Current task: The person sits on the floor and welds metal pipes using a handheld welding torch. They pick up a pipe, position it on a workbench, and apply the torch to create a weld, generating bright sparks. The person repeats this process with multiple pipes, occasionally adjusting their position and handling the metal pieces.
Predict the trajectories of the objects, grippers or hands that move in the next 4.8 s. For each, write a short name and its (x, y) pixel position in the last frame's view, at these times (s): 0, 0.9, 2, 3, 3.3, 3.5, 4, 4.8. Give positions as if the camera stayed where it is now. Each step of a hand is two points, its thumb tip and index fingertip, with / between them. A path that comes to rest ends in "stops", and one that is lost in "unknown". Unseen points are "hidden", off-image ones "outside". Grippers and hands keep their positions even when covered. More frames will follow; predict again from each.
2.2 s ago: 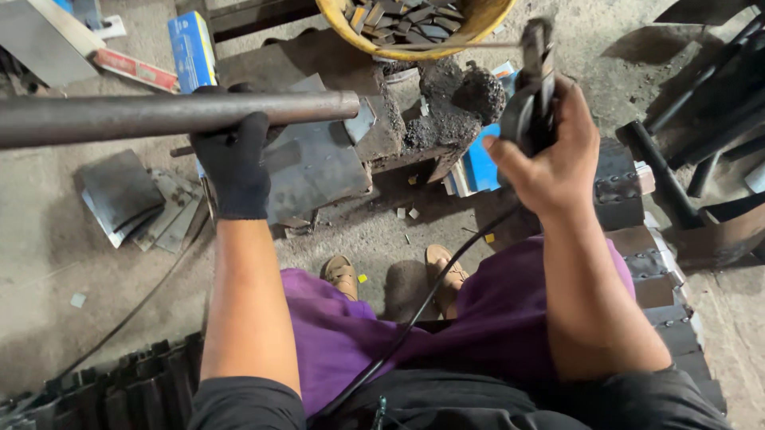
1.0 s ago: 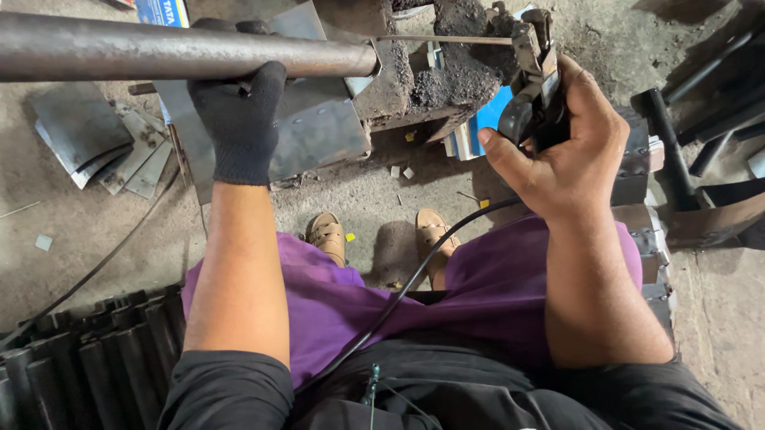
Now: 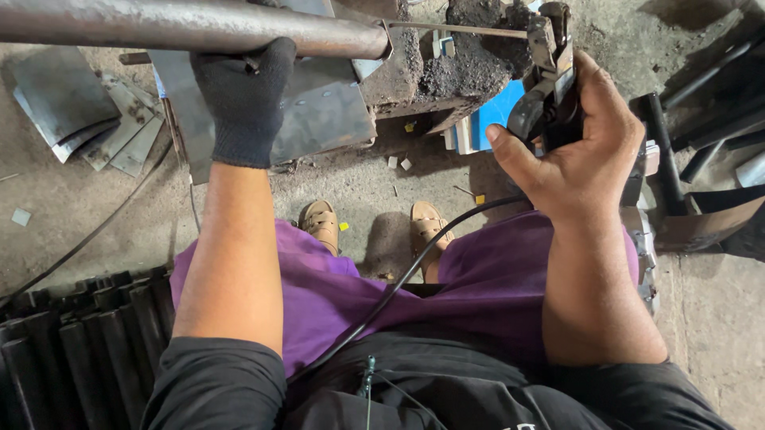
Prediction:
welding electrode holder with rod: (547, 81) (529, 84) (525, 81) (534, 78) (524, 78) (527, 76) (544, 74) (531, 74)
left hand: (286, 43)/(248, 29) (289, 46)/(252, 27) (289, 41)/(253, 27) (288, 37)/(260, 45) (286, 41)/(270, 42) (283, 37)/(266, 42) (283, 32)/(252, 35) (277, 40)/(277, 31)
right hand: (492, 124)/(549, 60) (480, 131)/(536, 72) (483, 124)/(527, 75) (485, 125)/(534, 66) (479, 126)/(524, 73) (479, 122)/(517, 76) (491, 122)/(545, 55) (483, 117)/(522, 63)

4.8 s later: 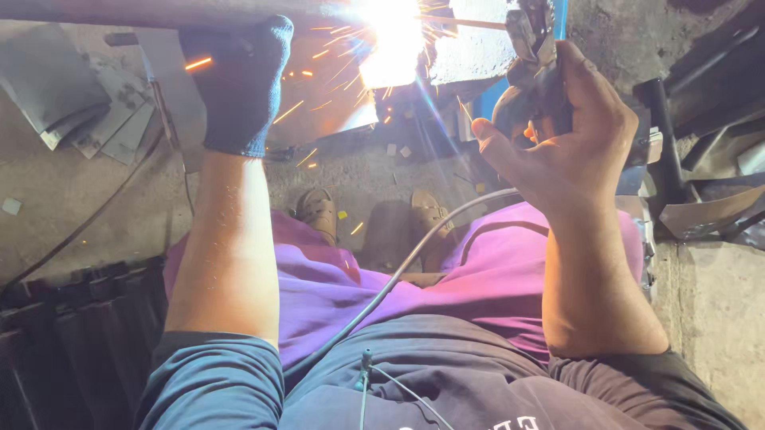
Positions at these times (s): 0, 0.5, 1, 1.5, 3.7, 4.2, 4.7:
long steel pipe: (191, 10) (193, 12) (177, 5) outside hidden hidden (305, 15)
welding electrode holder with rod: (535, 74) (613, 66) (510, 154) (474, 180) (457, 169) (481, 184) (522, 163)
left hand: (276, 35)/(276, 26) (284, 23)/(258, 31) (312, 30)/outside outside unknown
right hand: (486, 117)/(526, 63) (568, 81)/(613, 34) (467, 175)/(513, 126) (438, 196)/(470, 145) (431, 185)/(454, 138) (450, 193)/(480, 151) (478, 174)/(536, 116)

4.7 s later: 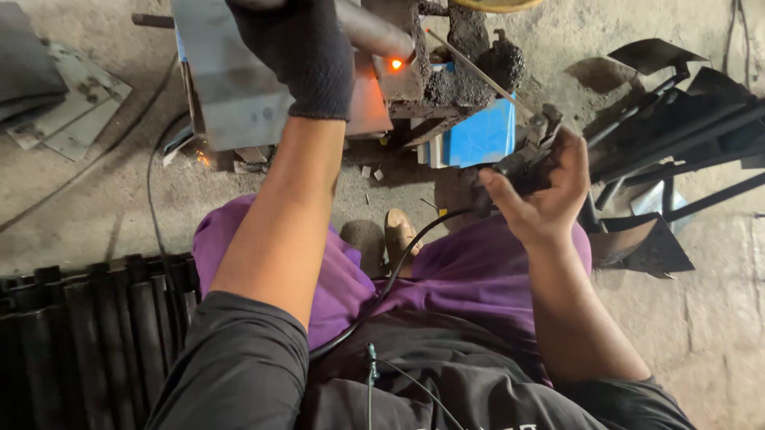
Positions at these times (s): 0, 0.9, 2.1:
long steel pipe: (341, 17) outside outside
welding electrode holder with rod: (526, 165) (456, 148) (456, 141)
curved gray metal plate: (269, 72) outside (384, 21)
right hand: (489, 172)/(539, 128) (425, 165)/(464, 112) (429, 156)/(464, 106)

